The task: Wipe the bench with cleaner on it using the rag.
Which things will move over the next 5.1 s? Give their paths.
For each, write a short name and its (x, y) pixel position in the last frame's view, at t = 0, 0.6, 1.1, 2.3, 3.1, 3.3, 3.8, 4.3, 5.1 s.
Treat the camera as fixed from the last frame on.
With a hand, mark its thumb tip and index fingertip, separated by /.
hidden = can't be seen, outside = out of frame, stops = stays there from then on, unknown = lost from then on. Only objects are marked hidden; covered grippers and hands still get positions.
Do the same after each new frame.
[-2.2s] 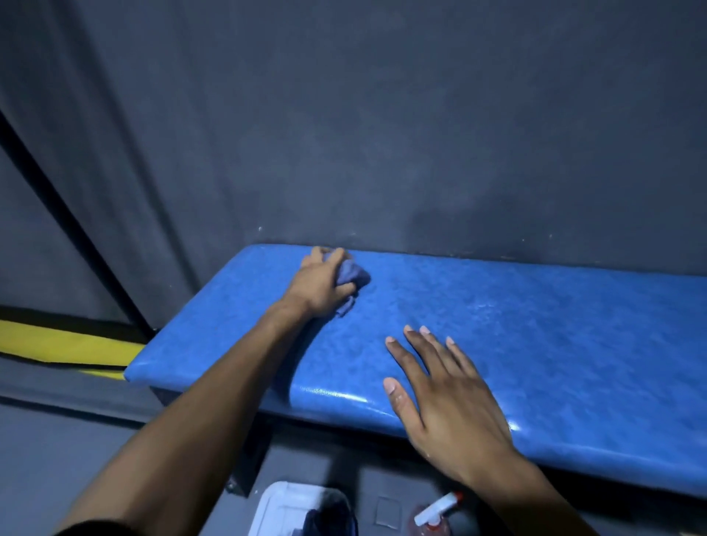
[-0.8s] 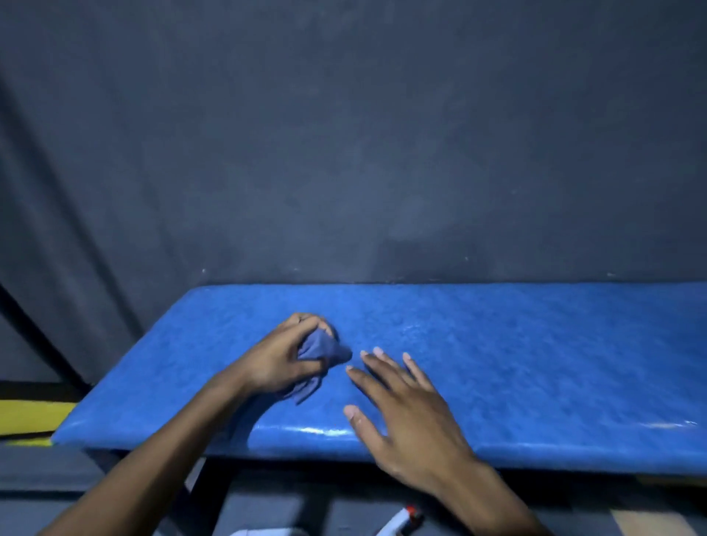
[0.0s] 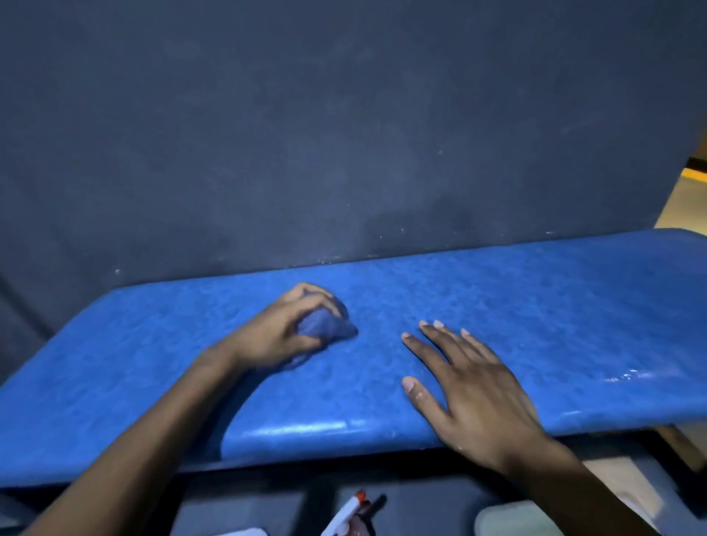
blue rag: (321, 325) (354, 312) (354, 296) (423, 316) (548, 305) (581, 281) (586, 293) (559, 287) (582, 327)
left hand: (321, 340)/(338, 318) (360, 306)/(365, 298) (366, 291)/(369, 283) (430, 309)/(443, 283) (558, 298)/(548, 280) (592, 281)/(574, 266) (597, 291)/(589, 272) (571, 288)/(558, 269) (588, 332)/(590, 302)
right hand: (410, 379)/(409, 337) (413, 380)/(412, 338) (414, 381)/(412, 336) (620, 343)/(619, 314) (629, 344)/(623, 313) stops

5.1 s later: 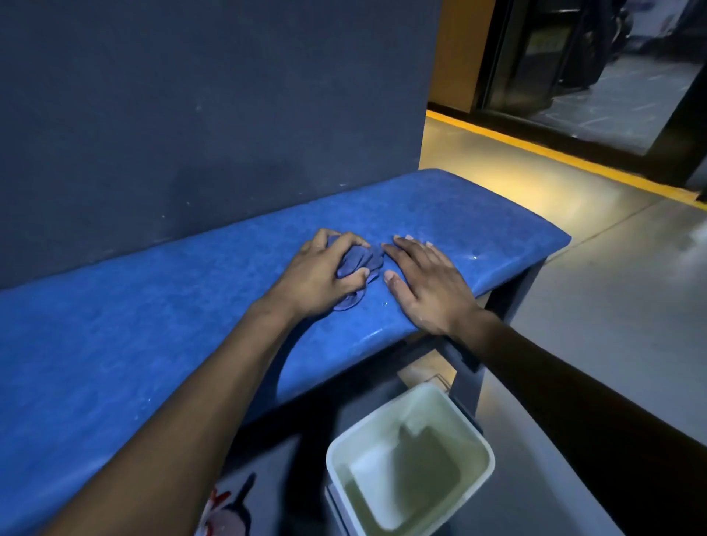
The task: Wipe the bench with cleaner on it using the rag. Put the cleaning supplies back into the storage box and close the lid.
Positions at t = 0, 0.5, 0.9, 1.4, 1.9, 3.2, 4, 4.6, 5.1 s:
blue rag: (356, 269) (417, 413) (393, 503) (350, 531) (350, 531) (350, 531) (350, 531) hidden hidden
blue rag: hidden outside outside outside outside (304, 467) (376, 466) stops
pink spray bottle with white and red nozzle: (222, 518) (222, 518) (222, 518) (222, 518) outside (416, 469) (394, 514) hidden hidden
left hand: (362, 271)/(362, 244) (412, 432)/(423, 401) (392, 474)/(401, 462) outside outside (304, 502)/(307, 456) outside outside outside
right hand: (391, 274)/(391, 248) (427, 279)/(419, 256) (445, 418)/(431, 394) (230, 516)/(208, 486) outside (412, 407)/(415, 404) (275, 460)/(278, 457) outside outside

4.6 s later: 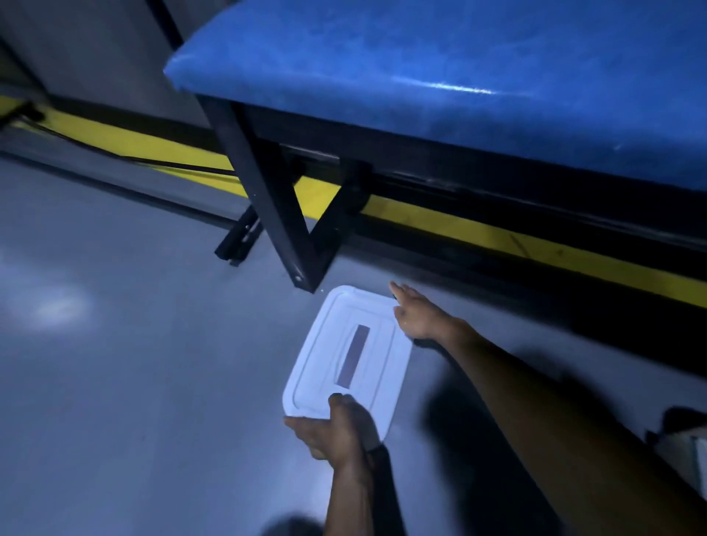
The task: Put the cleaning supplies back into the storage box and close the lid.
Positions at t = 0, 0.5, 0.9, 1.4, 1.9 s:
white plastic box lid with grey handle: (350, 362) (412, 355) outside outside outside
left hand: (332, 394)/(290, 415) (337, 387)/(331, 365) (691, 411)/outside outside outside
right hand: (398, 306)/(394, 281) (494, 299)/(475, 296) outside outside outside

